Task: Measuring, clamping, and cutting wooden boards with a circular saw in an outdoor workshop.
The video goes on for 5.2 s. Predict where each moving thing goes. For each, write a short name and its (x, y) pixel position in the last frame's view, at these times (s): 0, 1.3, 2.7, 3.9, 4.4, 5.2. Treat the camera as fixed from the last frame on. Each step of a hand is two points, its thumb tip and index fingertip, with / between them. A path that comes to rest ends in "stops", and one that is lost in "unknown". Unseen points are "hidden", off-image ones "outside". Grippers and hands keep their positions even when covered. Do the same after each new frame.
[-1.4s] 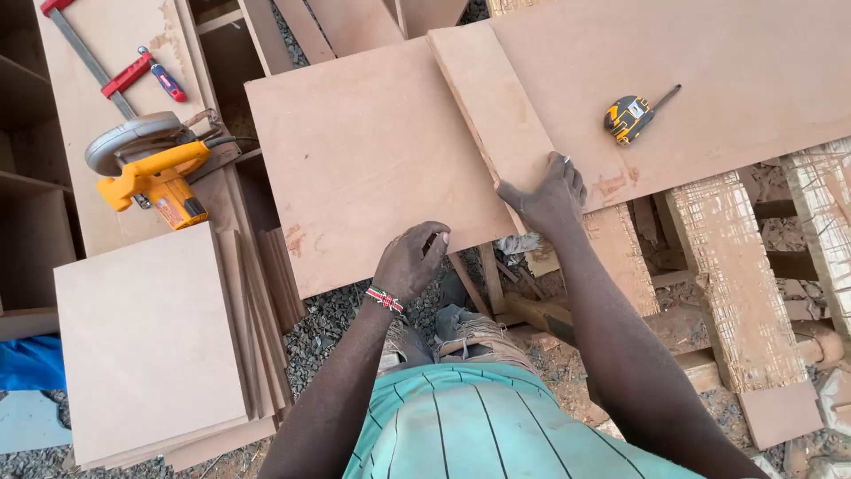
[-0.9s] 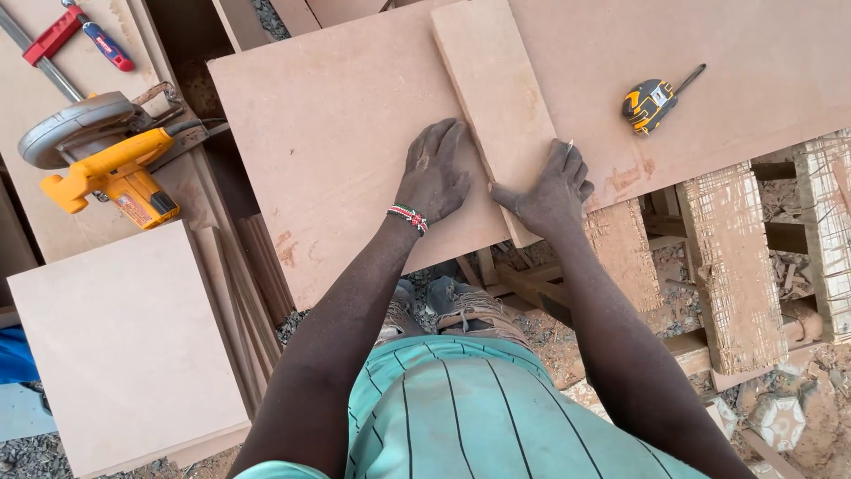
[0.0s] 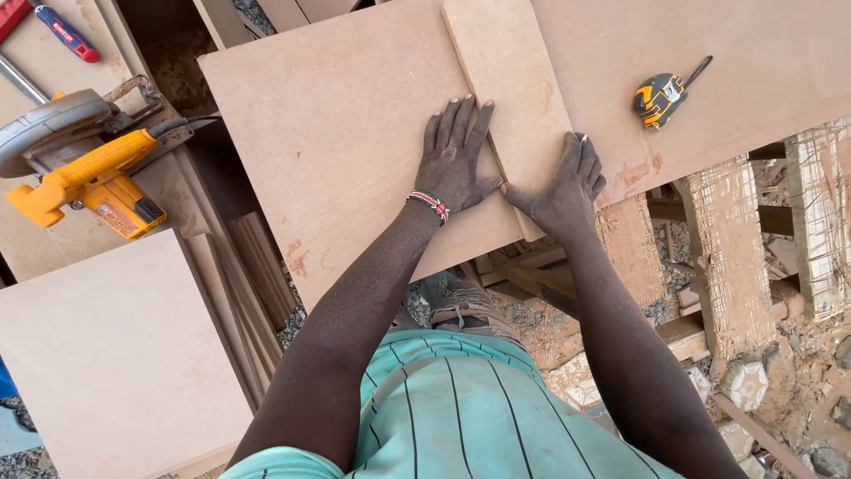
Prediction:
thin silver marking pen: (584, 138) (580, 140) (578, 147) (578, 144) (601, 96) hidden
left hand: (497, 183)/(490, 103) (506, 176)/(491, 87) (507, 181)/(491, 90) (505, 178)/(489, 86) (492, 182)/(471, 103) (118, 272)/(74, 293)
right hand: (498, 190)/(567, 136) (503, 179)/(573, 130) (502, 183)/(572, 137) (501, 183)/(572, 135) (555, 116)/(579, 98) (292, 64)/(304, 49)

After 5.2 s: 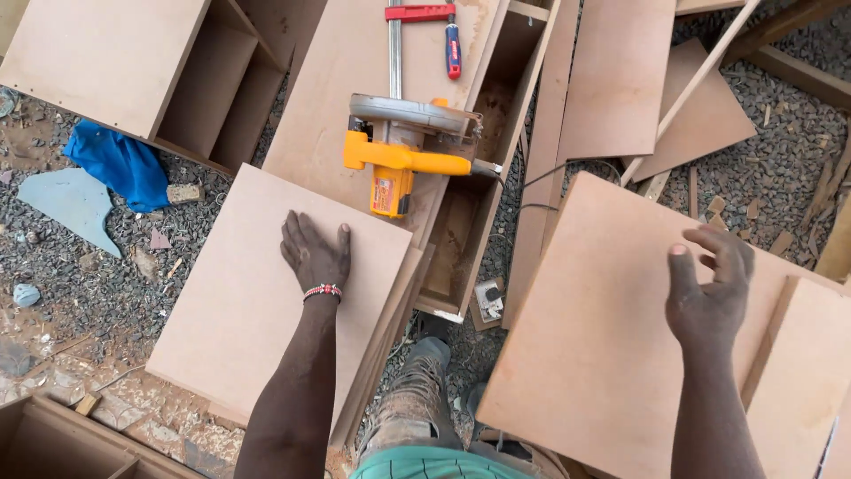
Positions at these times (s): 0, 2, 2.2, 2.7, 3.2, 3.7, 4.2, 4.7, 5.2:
red bar clamp with blue handle: (396, 19) outside outside outside outside outside outside outside outside
left hand: (343, 226)/(299, 214) outside outside outside outside outside outside outside outside
right hand: (677, 245)/(684, 236) outside outside outside outside outside outside outside outside

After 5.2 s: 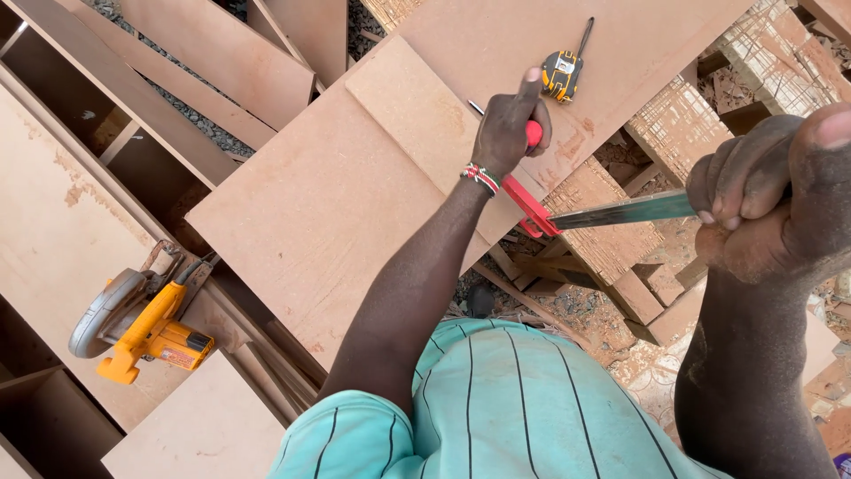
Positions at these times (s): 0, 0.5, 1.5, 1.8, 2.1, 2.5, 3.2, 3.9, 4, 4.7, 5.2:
red bar clamp with blue handle: (549, 224) (552, 215) (557, 207) (555, 216) (558, 213) (558, 215) (550, 223) (544, 221) stops
yellow circular saw: (140, 327) (140, 327) (140, 327) (140, 327) (140, 327) (140, 327) (140, 327) (140, 327) (140, 327) (98, 359) outside
left hand: (539, 73)/(540, 147) (541, 87)/(539, 143) (563, 110)/(535, 140) (557, 173)/(538, 163) (566, 117)/(538, 137) (561, 169)/(540, 161) (414, 307)/(425, 296) (269, 397)/(224, 427) (271, 396)/(220, 429) (276, 392)/(225, 424) (244, 423)/(203, 438)
right hand: (787, 155)/(764, 196) (816, 152)/(756, 206) (639, 161)/(623, 198) (610, 172)/(597, 214) (612, 176)/(598, 216) (611, 176)/(598, 214) (553, 238)/(591, 215) (211, 373)/(202, 358) (185, 351)/(158, 323) (115, 368)/(115, 363) outside

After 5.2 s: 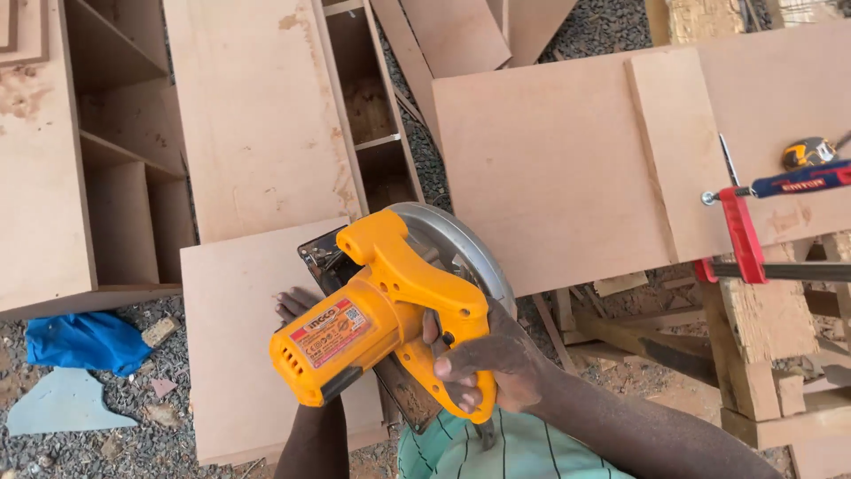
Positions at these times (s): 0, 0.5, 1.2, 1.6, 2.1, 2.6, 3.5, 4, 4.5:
yellow circular saw: (399, 299) (728, 368) (661, 344) (658, 348) (656, 342) (651, 328) (643, 302) (645, 279) (639, 246)
left hand: (319, 298)/(286, 287) (479, 244)/(461, 234) (601, 269)/(613, 229) (603, 269)/(621, 218) (607, 266)/(619, 219) (605, 252)/(618, 217) (592, 237)/(596, 204) (582, 254)/(579, 204) (493, 216)/(543, 216)
right hand: (438, 363)/(431, 338) (710, 453)/(702, 417) (655, 411)/(649, 384) (651, 418)/(657, 395) (654, 414)/(651, 390) (647, 396)/(646, 372) (638, 367)/(632, 343) (640, 344)/(633, 320) (630, 306)/(624, 286)

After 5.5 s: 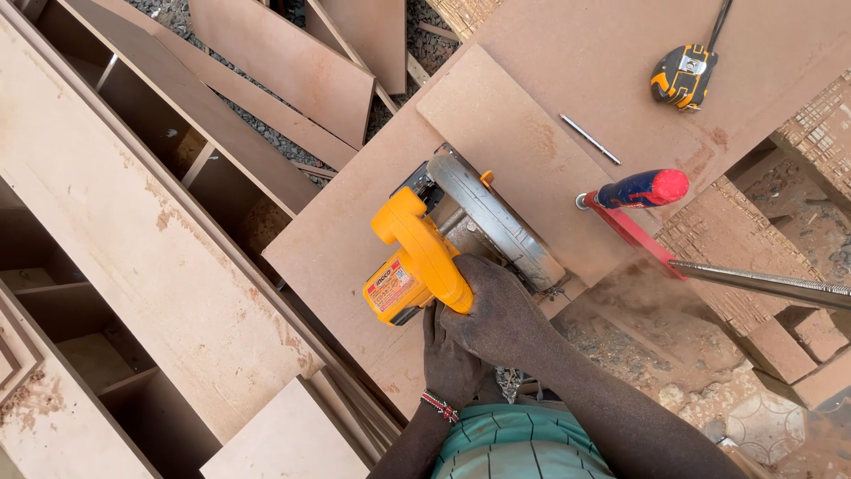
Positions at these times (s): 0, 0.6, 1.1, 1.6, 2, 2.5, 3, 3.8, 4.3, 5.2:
yellow circular saw: (445, 242) (425, 208) (393, 182) (362, 142) (304, 121) (317, 408) (618, 443) outside outside outside
square MDF offcut: hidden (397, 307) (401, 303) (395, 297) (394, 320) (353, 346) (414, 330) (706, 462) outside outside
left hand: (501, 340)/(469, 298) (362, 335)/(386, 348) (361, 337)/(388, 360) (359, 338)/(391, 361) (360, 366)/(395, 390) (337, 402)/(365, 418) (390, 351)/(386, 343) (706, 459)/(680, 452) outside (683, 410)/(661, 402)
right hand: (444, 310)/(444, 288) (403, 278)/(406, 242) (379, 243)/(382, 214) (349, 202)/(351, 175) (306, 167)/(304, 153) (370, 350)/(399, 327) (588, 453)/(592, 420) outside outside outside

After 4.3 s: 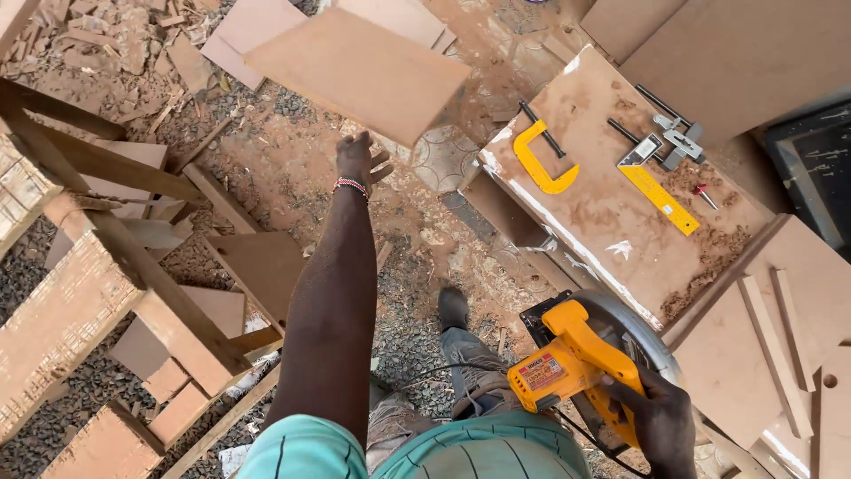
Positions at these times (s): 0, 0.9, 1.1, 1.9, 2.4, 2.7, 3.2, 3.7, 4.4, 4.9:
yellow circular saw: (592, 366) (632, 203) (626, 200) (442, 341) hidden hidden hidden hidden hidden hidden
square MDF offcut: (356, 73) (377, 48) (377, 48) (377, 48) (377, 48) (377, 48) (377, 48) hidden hidden hidden
left hand: (368, 139)/(366, 136) (312, 383)/(320, 386) (323, 405)/(332, 408) outside outside outside outside outside outside outside
right hand: (607, 376)/(607, 375) (614, 237)/(629, 216) (616, 235)/(629, 224) (293, 344)/(291, 331) outside outside outside outside outside (37, 362)/(12, 341)

